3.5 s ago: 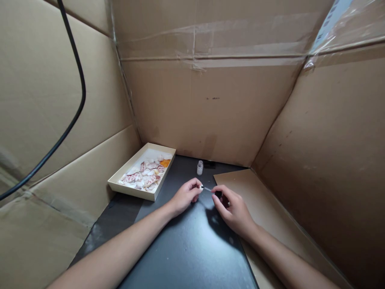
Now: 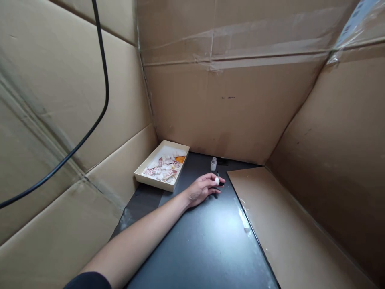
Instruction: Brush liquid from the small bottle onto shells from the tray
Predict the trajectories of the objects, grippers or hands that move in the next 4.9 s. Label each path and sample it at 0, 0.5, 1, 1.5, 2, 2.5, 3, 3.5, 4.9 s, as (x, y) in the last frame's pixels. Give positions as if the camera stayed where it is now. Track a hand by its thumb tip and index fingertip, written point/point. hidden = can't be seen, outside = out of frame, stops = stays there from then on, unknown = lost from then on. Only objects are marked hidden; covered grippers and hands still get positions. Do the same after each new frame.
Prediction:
black bottle cap with brush: (219, 181) (219, 182) (222, 182) (223, 181) (227, 180) stops
left hand: (219, 184)/(219, 183) (219, 184)/(219, 183) (219, 183)/(219, 182) (218, 181)/(220, 181) (210, 178)/(209, 176) stops

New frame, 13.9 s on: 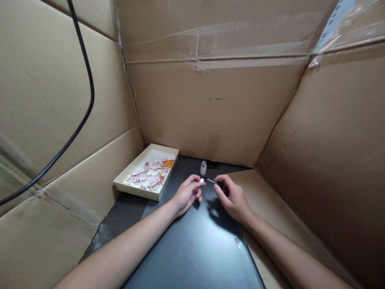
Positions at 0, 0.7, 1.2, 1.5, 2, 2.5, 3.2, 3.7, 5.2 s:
left hand: (204, 182)/(199, 181) (203, 182)/(200, 182) (202, 182)/(198, 181) (202, 182)/(198, 181) (202, 182)/(198, 181) (203, 184)/(200, 183) (205, 187)/(202, 185) (207, 187)/(204, 188) (156, 179)/(158, 177)

